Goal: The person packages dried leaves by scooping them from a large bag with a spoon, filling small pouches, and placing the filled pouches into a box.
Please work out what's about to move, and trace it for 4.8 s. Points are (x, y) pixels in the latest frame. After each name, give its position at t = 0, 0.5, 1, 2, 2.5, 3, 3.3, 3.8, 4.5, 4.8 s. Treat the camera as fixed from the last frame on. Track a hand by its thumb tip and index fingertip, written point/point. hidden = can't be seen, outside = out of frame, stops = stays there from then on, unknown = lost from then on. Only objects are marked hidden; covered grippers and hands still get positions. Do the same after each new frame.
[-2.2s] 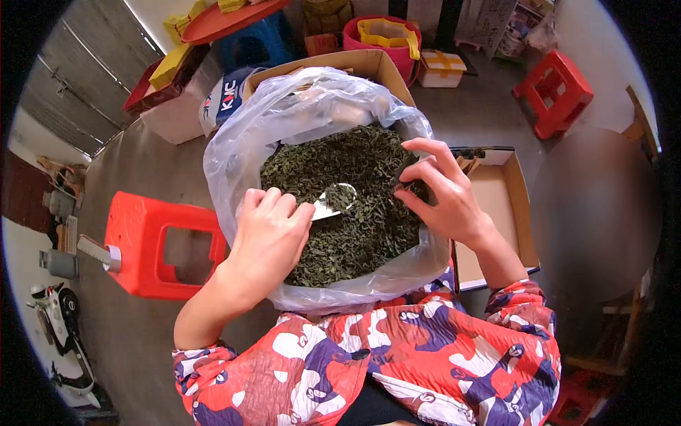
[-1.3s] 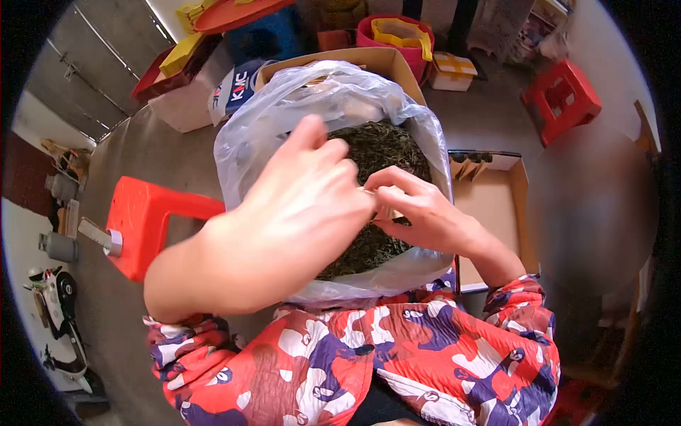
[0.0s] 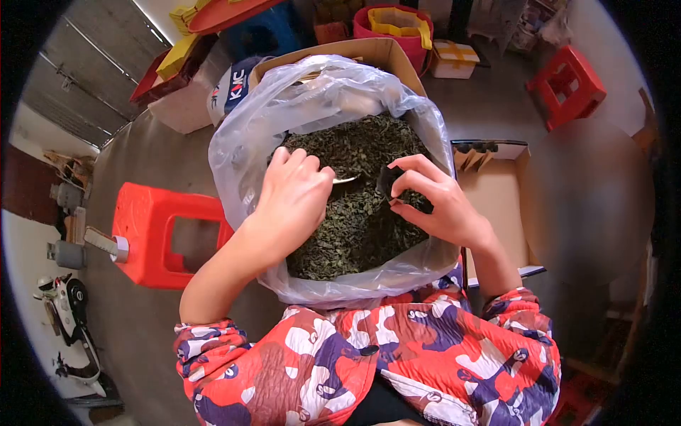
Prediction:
white Hello Kitty spoon: (336, 180) (329, 201) (403, 163) (376, 184) (282, 198) (284, 204) (290, 207) (295, 183) (343, 196) (333, 198)
small kraft paper pouch: (392, 185) (391, 193) (394, 205) (392, 203) (420, 187) (519, 161) (503, 159) (495, 159) stops
left hand: (328, 183)/(322, 184) (311, 216)/(319, 203) (401, 177)/(410, 135) (384, 193)/(372, 184) (295, 199)/(282, 201) (287, 208)/(275, 207) (291, 222)/(284, 207) (294, 196)/(297, 184) (337, 195)/(343, 189) (322, 202)/(329, 192)
right hand: (399, 208)/(399, 192) (387, 209)/(384, 171) (389, 212)/(377, 180) (391, 214)/(384, 174) (411, 211)/(412, 164) (511, 158)/(525, 151) (494, 155)/(509, 149) (504, 142)/(516, 128) (323, 58)/(310, 45) (314, 66)/(311, 62)

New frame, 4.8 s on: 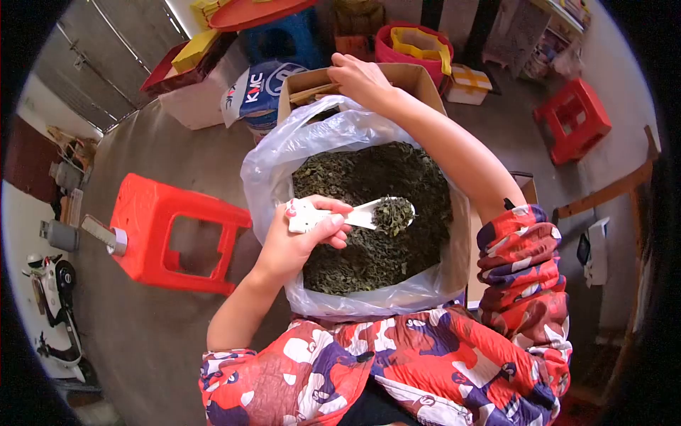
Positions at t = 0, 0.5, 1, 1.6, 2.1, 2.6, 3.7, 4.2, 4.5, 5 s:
white Hello Kitty spoon: (351, 216) (327, 221) (294, 204) (286, 209) (282, 212) (293, 213) (375, 197) (331, 209) (333, 200) (319, 194)
small kraft paper pouch: hidden (405, 66) (401, 187) (379, 209) (371, 209) (409, 197) (386, 220) (388, 207) (392, 204) (393, 201)
left hand: (341, 219)/(346, 210) (316, 223)/(322, 213) (273, 206)/(280, 194) (265, 211)/(273, 201) (261, 213)/(270, 203) (275, 214)/(282, 204) (376, 203)/(364, 197) (335, 211)/(333, 205) (333, 200)/(334, 196) (312, 187)/(317, 185)
right hand: (337, 83)/(335, 79) (442, 85)/(430, 66) (424, 188)/(410, 168) (389, 234)/(384, 198) (383, 215)/(371, 200) (416, 212)/(414, 202) (385, 228)/(376, 212) (395, 222)/(390, 209) (401, 223)/(395, 204) (395, 217)/(389, 182)

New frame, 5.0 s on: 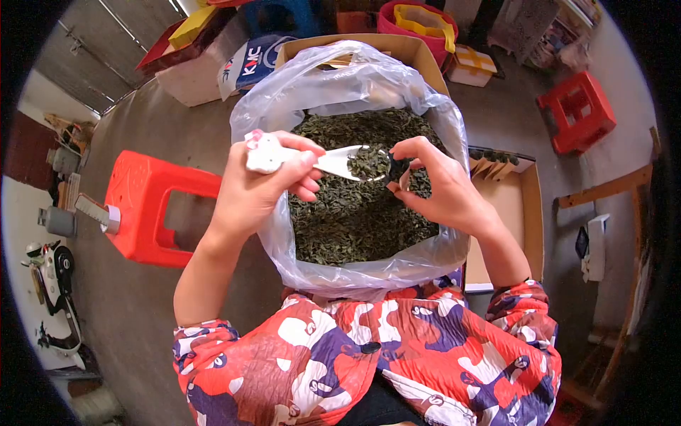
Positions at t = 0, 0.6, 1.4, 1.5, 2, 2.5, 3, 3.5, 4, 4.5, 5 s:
white Hello Kitty spoon: (319, 161) (378, 137) (325, 180) (315, 176) (417, 156) (395, 154) (394, 162) (394, 139) (338, 162) (340, 173) (345, 169)
small kraft paper pouch: (400, 173) (402, 176) (407, 169) (406, 169) (409, 175) (412, 181) (414, 178) (415, 172) (576, 160) (529, 173) (520, 172)
left hand: (312, 152)/(317, 151) (385, 134)/(369, 134) (318, 176)/(320, 176) (308, 170)/(311, 170) (415, 167)/(401, 157) (400, 160)/(387, 157) (399, 160)/(387, 158) (396, 140)/(384, 140) (342, 160)/(333, 160) (341, 174)/(336, 173) (348, 172)/(340, 167)
right hand: (401, 190)/(396, 152) (406, 192)/(399, 168) (411, 190)/(410, 164) (407, 189)/(406, 157) (403, 195)/(408, 164) (406, 195)/(406, 161) (409, 194)/(414, 155) (408, 192)/(411, 152) (532, 166)/(550, 145) (519, 171)/(533, 166) (532, 168)/(549, 157)

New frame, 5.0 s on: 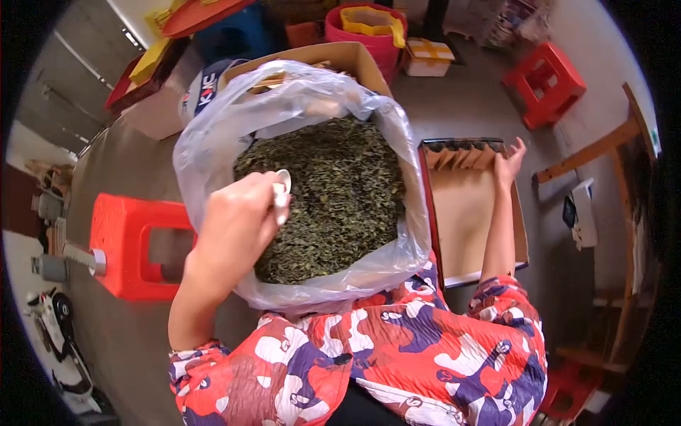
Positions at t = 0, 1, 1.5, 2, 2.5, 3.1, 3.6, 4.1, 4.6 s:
white Hello Kitty spoon: (282, 194) (300, 195) (282, 202) (255, 204) (225, 232) (220, 218) (255, 192) (286, 162) (315, 203)
small kraft paper pouch: hidden (331, 67) (335, 55) (352, 45) (326, 189) (318, 185) (329, 199) (330, 196) (343, 162)
left hand: (285, 197)/(278, 192) (286, 195)/(297, 188) (266, 202)/(277, 193) (237, 205)/(249, 195) (203, 234)/(214, 226) (204, 217)/(213, 209) (266, 184)/(262, 193) (289, 164)/(280, 163) (319, 210)/(318, 211)
right hand: (499, 151)/(515, 136) (337, 66)/(343, 56) (361, 54)/(376, 61) (386, 53)/(382, 49) (339, 186)/(316, 172) (324, 190)/(306, 175) (328, 211)/(321, 194) (332, 205)/(324, 187) (354, 182)/(351, 166)

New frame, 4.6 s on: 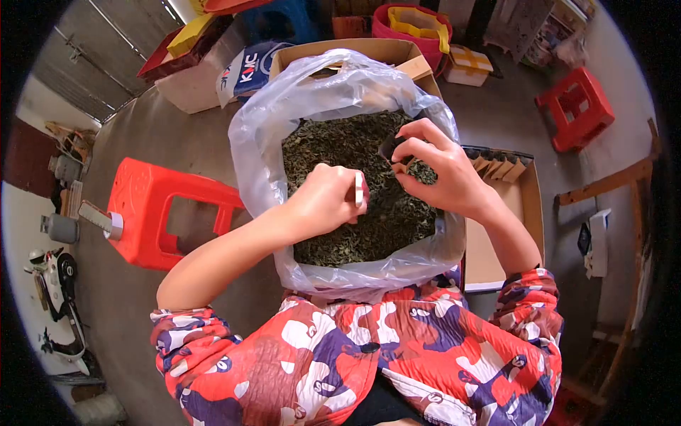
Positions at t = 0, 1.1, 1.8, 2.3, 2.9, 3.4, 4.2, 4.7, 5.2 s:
white Hello Kitty spoon: (360, 192) (339, 153) (338, 160) (299, 162) (297, 164) (302, 173) (305, 183) (318, 187) (361, 191)
small kraft paper pouch: (396, 154) (392, 171) (401, 175) (403, 173) (442, 160) (543, 180) (530, 171) (524, 172) (524, 172)
left hand: (363, 199)/(361, 200) (345, 151)/(345, 152) (331, 149)/(335, 153) (283, 150)/(290, 154) (276, 153)/(283, 155) (282, 160)/(288, 162) (287, 171)/(291, 172) (311, 185)/(315, 185) (361, 192)/(364, 190)
right hand: (403, 176)/(403, 160) (397, 190)/(388, 140) (401, 191)/(394, 148) (408, 189)/(401, 172) (438, 179)/(449, 127) (542, 180)/(552, 166) (526, 172)/(539, 160) (531, 155)/(537, 138) (427, 75)/(429, 61)

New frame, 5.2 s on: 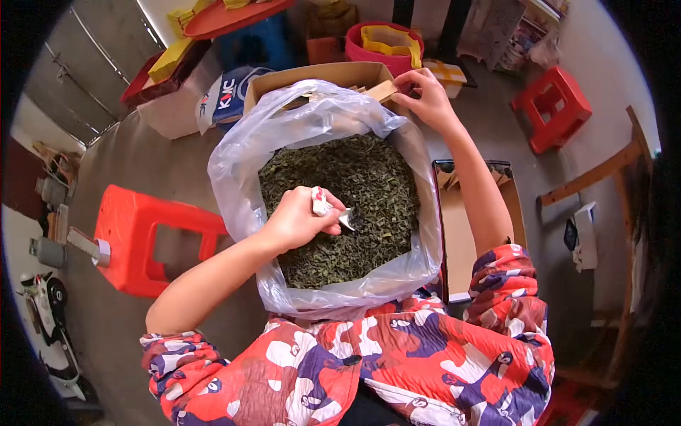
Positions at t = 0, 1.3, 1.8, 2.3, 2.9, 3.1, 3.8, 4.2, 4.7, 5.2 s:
white Hello Kitty spoon: (336, 213) (320, 208) (279, 225) (266, 232) (270, 232) (272, 234) (283, 229) (317, 210) (294, 256) (288, 242)
small kraft paper pouch: (380, 92) (364, 74) (385, 203) (387, 222) (384, 239) (385, 238) (351, 228) (349, 231) (358, 222) (360, 226)
left hand: (337, 214)/(340, 211) (312, 208)/(317, 201) (265, 224)/(271, 219) (250, 231)/(258, 227) (252, 234)/(259, 229) (255, 236)/(261, 231) (270, 224)/(276, 224) (315, 211)/(308, 208) (300, 267)/(289, 265) (283, 245)/(286, 239)
right hand: (395, 96)/(398, 82) (393, 71)/(379, 62) (400, 197)/(385, 192) (400, 214)/(389, 188) (371, 255)/(384, 239) (378, 254)/(385, 239) (353, 242)/(354, 225) (348, 246)/(349, 228) (364, 238)/(363, 216) (369, 242)/(361, 210)

